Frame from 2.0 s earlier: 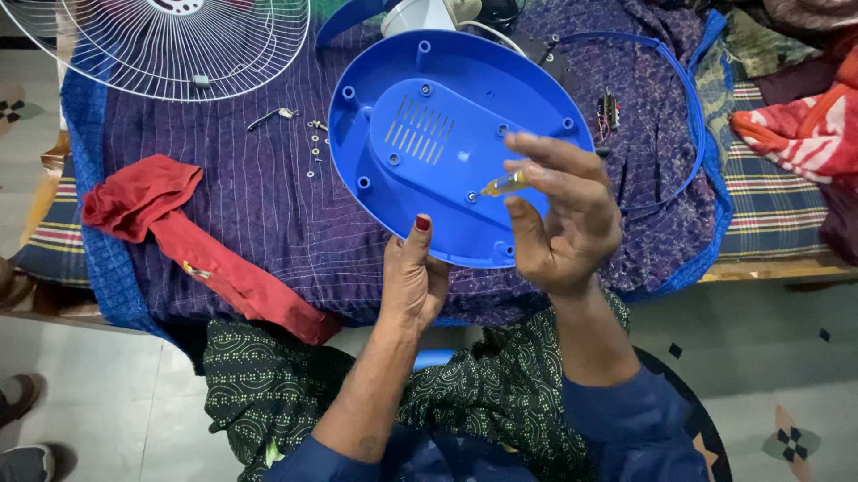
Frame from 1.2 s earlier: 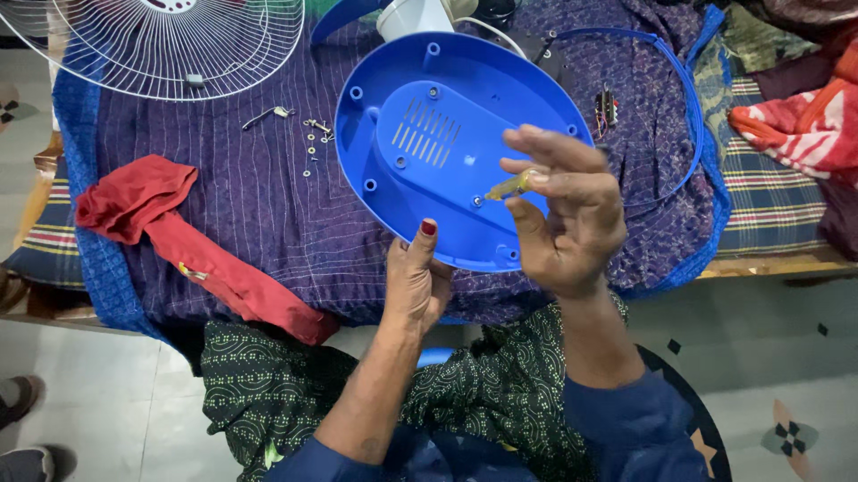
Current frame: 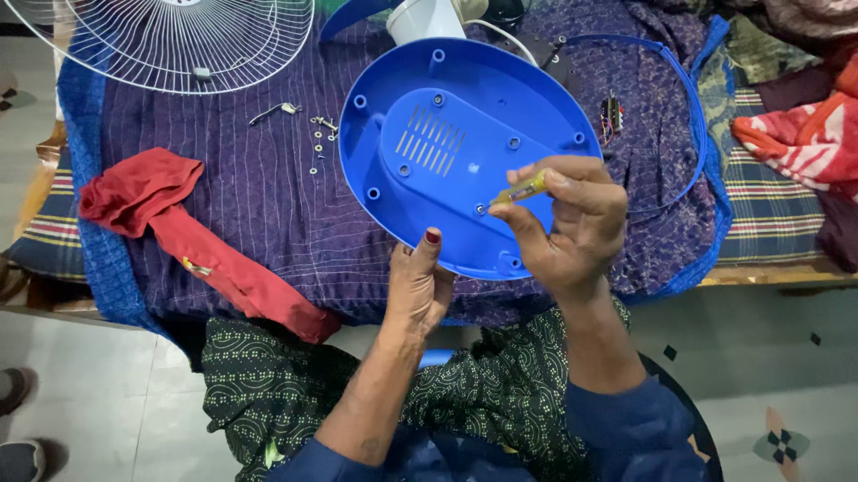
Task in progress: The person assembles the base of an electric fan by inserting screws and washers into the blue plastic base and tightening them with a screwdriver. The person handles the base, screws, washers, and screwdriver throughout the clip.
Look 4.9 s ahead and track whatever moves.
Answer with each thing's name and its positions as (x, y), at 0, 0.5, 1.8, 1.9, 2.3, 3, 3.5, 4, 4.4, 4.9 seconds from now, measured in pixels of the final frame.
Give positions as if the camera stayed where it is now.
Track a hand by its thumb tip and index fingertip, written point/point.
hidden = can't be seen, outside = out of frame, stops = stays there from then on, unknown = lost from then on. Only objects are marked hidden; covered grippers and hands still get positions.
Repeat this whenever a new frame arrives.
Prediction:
blue plastic fan base: (469, 158) (466, 156) (466, 159) (461, 152) (434, 140) (417, 84) stops
yellow-handled screwdriver: (523, 190) (525, 191) (530, 199) (544, 200) (504, 181) (482, 164) (473, 177) (471, 182) (478, 181) (472, 193)
small silver screw: hidden hidden hidden hidden (320, 160) (320, 160) (320, 160) (321, 161) (325, 141) (390, 181)
left hand: (431, 231)/(440, 206) (428, 233)/(439, 208) (429, 236)/(438, 208) (424, 236)/(432, 208) (410, 203)/(405, 175) (372, 154)/(366, 131) (284, 153)/(289, 146) (319, 164)/(320, 155) (324, 150)/(323, 143) (381, 184)/(389, 180)
right hand: (499, 204)/(556, 179) (511, 201)/(563, 183) (506, 205)/(574, 193) (519, 201)/(591, 193) (494, 184)/(537, 169) (476, 175)/(502, 150) (471, 184)/(485, 154) (468, 187)/(481, 161) (476, 185)/(492, 156) (469, 201)/(471, 171)

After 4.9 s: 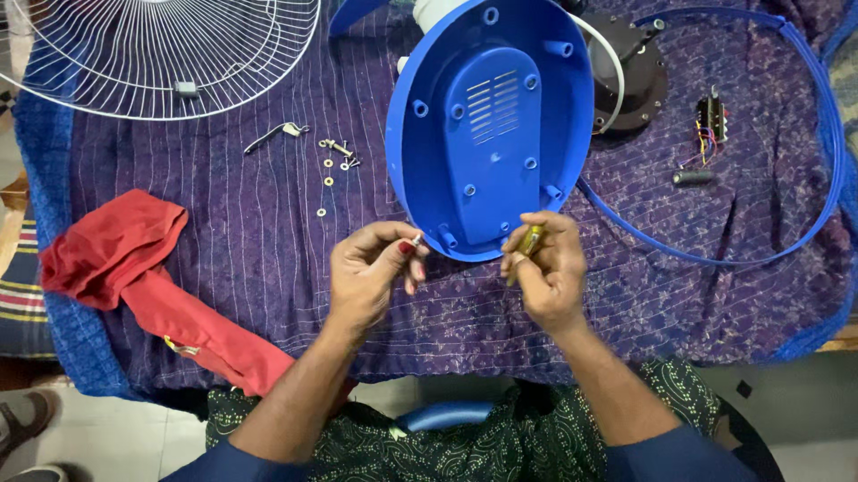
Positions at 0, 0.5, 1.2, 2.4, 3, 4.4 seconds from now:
blue plastic fan base: (492, 131) (492, 131) (492, 131) (532, 120) (518, 124) (501, 131)
yellow-handled screwdriver: (527, 245) (492, 293) (498, 280) (584, 216) (573, 215) (549, 264)
small silver screw: (417, 238) (460, 269) (467, 271) hidden hidden hidden
left hand: (405, 240)/(415, 234) (448, 268)/(453, 264) (452, 273)/(461, 269) (330, 182)/(324, 180) (348, 176)/(353, 157) (435, 260)/(436, 253)
right hand: (522, 253)/(528, 219) (465, 296)/(478, 279) (471, 274)/(475, 268) (553, 212)/(573, 198) (547, 213)/(570, 197) (520, 249)/(536, 246)

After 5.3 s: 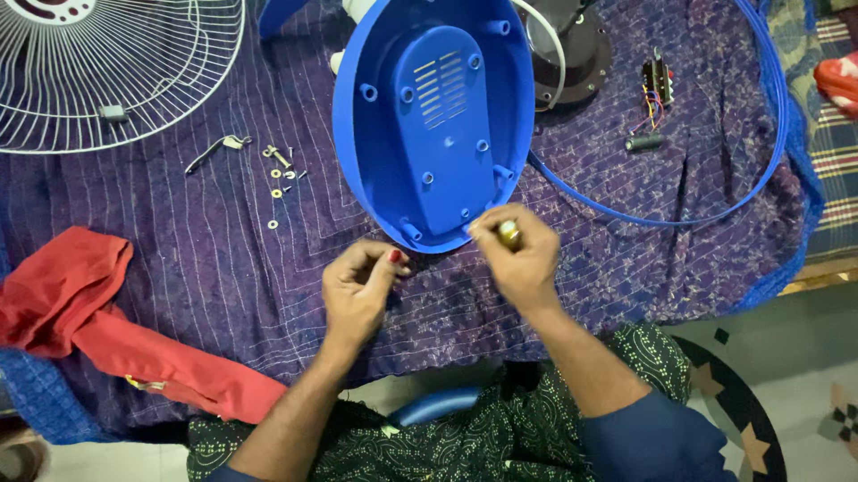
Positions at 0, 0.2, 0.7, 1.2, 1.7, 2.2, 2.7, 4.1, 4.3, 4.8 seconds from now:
yellow-handled screwdriver: (508, 234) (531, 217) (512, 226) (511, 226) (506, 224) (505, 229) (506, 231) (484, 242) (487, 243) (483, 251)
small silver screw: (468, 230) (488, 217) (475, 223) (475, 217) (473, 218) (470, 226) (471, 225) hidden hidden hidden
left hand: (395, 255)/(397, 255) (400, 252)/(378, 231) (413, 255)/(391, 217) (421, 254)/(395, 217) (425, 253)/(401, 214) (422, 253)/(405, 220) (424, 254)/(409, 218) (293, 180)/(293, 174) (292, 181)/(295, 174) (299, 188)/(297, 184)
right hand: (475, 231)/(482, 228) (489, 217)/(499, 211) (477, 230)/(476, 211) (478, 225)/(475, 207) (474, 225)/(475, 207) (473, 229)/(475, 216) (471, 229)/(475, 217) (456, 238)/(455, 227) (458, 238)/(456, 227) (457, 246)/(453, 236)

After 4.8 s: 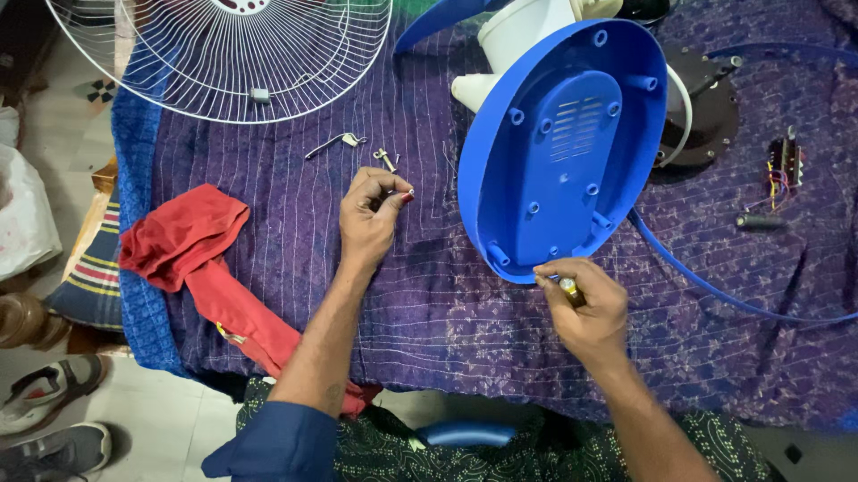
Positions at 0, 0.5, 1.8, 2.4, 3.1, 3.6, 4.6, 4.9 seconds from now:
blue plastic fan base: (563, 150) (563, 150) (563, 150) (561, 148) (543, 143) (487, 135) stops
yellow-handled screwdriver: (570, 291) (527, 317) (626, 278) (612, 259) (617, 263) (587, 277) (581, 269) (578, 266)
small silver screw: hidden hidden (587, 258) (578, 245) (581, 248) (557, 258) (553, 249) (550, 248)
small silver screw: (409, 195) hidden hidden (428, 231) (428, 231) hidden hidden hidden
left hand: (404, 195)/(405, 191) (477, 302)/(482, 299) (420, 241)/(426, 238) (495, 273)/(478, 222) (511, 254)/(494, 214) (491, 251)/(477, 218) (493, 246)/(464, 212) (496, 246)/(466, 212)
right hand: (544, 279)/(541, 269) (502, 310)/(503, 297) (595, 264)/(595, 252) (578, 251)/(584, 240) (580, 252)/(589, 245) (558, 264)/(566, 254) (553, 253)/(561, 245) (550, 253)/(557, 244)

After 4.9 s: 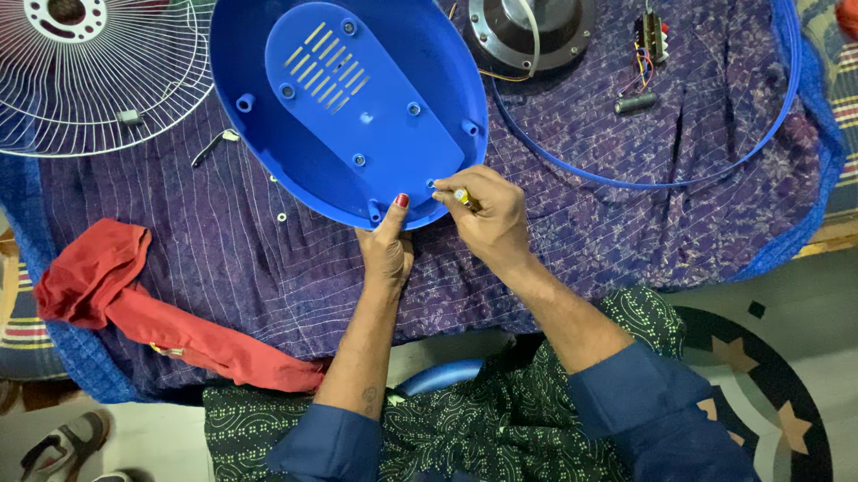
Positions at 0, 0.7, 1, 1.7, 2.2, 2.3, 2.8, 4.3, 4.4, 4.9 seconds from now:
blue plastic fan base: (349, 91) (365, 91) (368, 92) (368, 91) (373, 90) (373, 90) (374, 91) (395, 81) stops
yellow-handled screwdriver: (465, 198) (467, 195) (466, 198) (466, 195) (465, 199) (465, 199) (467, 190) (473, 208) (463, 216) (453, 223)
small silver screw: (434, 187) (437, 187) (438, 188) (438, 188) (442, 185) (441, 186) (441, 187) (430, 192) (430, 193) (413, 197)
left hand: (403, 201)/(372, 176) (408, 200)/(379, 175) (410, 200)/(381, 174) (411, 200)/(382, 174) (413, 200)/(386, 174) (413, 200)/(387, 174) (414, 200)/(389, 174) (428, 206)/(403, 176) (428, 204)/(401, 176) (421, 204)/(393, 176)
right hand: (435, 192)/(439, 182) (439, 190)/(443, 181) (438, 192)/(443, 184) (438, 190)/(443, 181) (439, 192)/(446, 184) (440, 192)/(446, 184) (437, 187)/(453, 185) (473, 222)/(490, 198) (461, 232)/(478, 208) (455, 239)/(471, 220)

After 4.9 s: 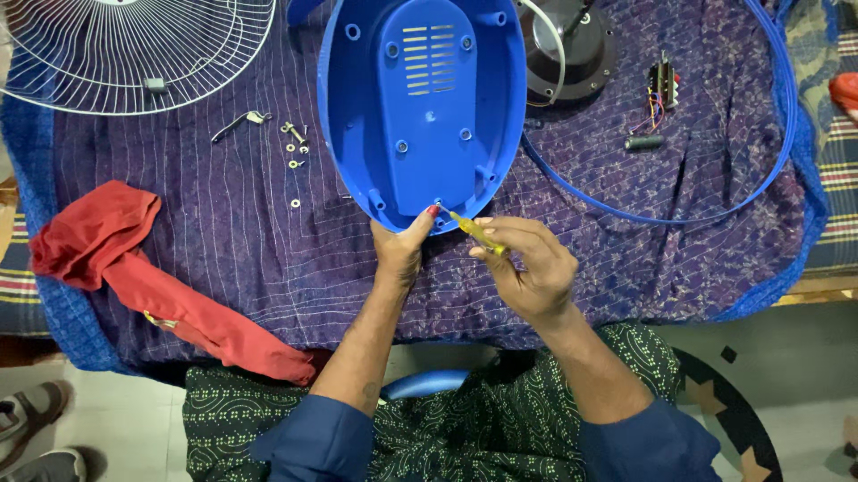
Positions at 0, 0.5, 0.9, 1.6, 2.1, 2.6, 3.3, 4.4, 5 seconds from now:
blue plastic fan base: (422, 91) (406, 90) (405, 90) (407, 91) (406, 90) (410, 91) (414, 90) stops
yellow-handled screwdriver: (473, 232) (468, 237) (466, 241) (467, 239) (469, 237) (454, 225) (459, 220) (448, 227) (446, 232)
right hand: (473, 247)/(491, 231) (458, 255)/(488, 244) (455, 258)/(486, 250) (456, 254)/(488, 245) (458, 251)/(489, 241) (446, 246)/(472, 233) (457, 241)/(482, 231) (449, 236)/(459, 240) (440, 237)/(466, 239)

